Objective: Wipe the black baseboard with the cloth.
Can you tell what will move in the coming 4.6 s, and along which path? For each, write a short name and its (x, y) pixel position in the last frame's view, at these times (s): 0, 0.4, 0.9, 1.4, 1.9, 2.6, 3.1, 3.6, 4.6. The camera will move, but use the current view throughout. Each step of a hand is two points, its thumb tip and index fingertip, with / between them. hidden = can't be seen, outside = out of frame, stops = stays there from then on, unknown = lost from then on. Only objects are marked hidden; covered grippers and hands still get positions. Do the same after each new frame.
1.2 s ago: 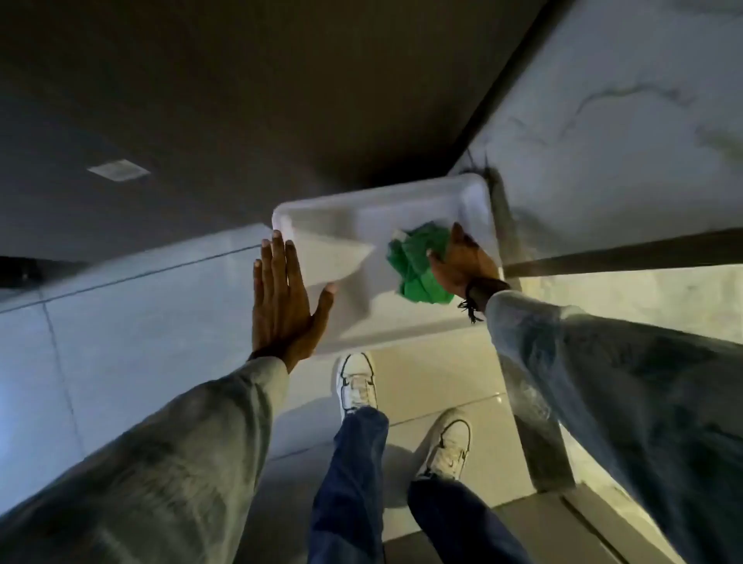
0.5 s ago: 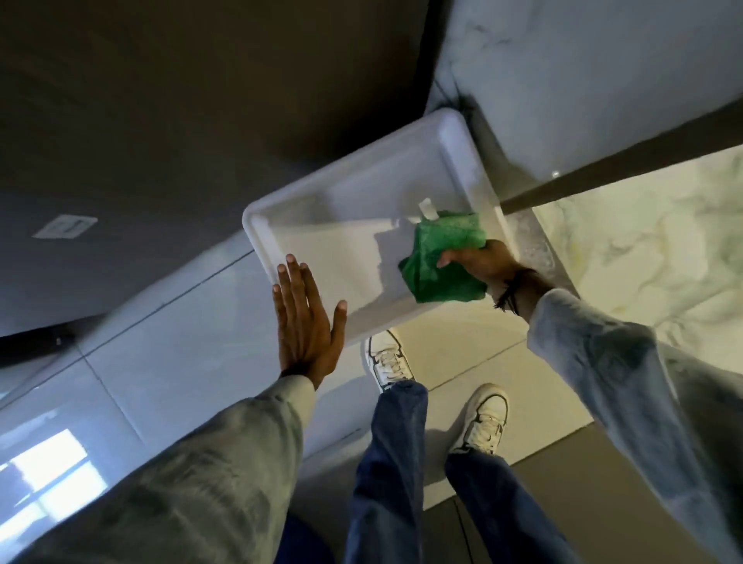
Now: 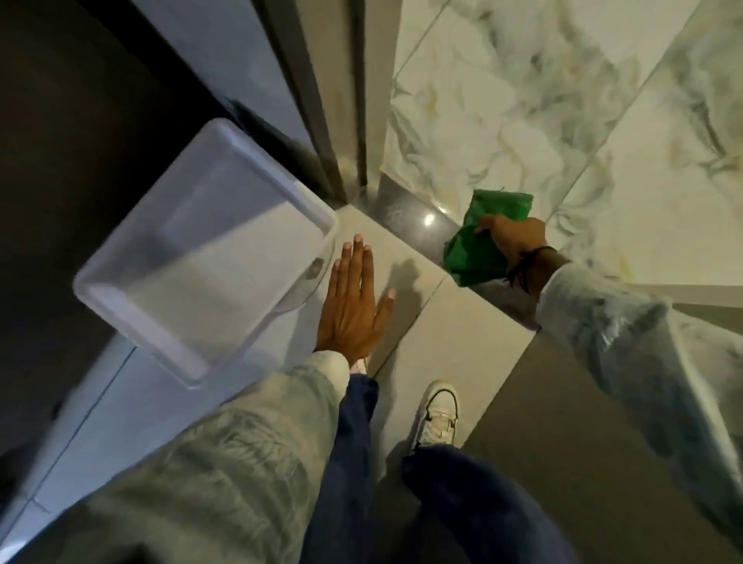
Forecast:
green cloth: (483, 238) (423, 179) (384, 195) (404, 218) (443, 243) (522, 285) (464, 245) (407, 205) (410, 269)
left hand: (389, 290)/(363, 249) (381, 248)/(360, 226) (371, 250)/(353, 233) (371, 250)/(353, 233) (375, 249)/(353, 232) (385, 253)/(363, 233) (385, 252)/(363, 232) (379, 249)/(357, 234) (350, 271)/(322, 236)
right hand: (474, 227)/(493, 227) (420, 205)/(423, 185) (366, 211)/(377, 187) (393, 236)/(398, 211) (430, 258)/(441, 236) (503, 268)/(524, 280) unknown

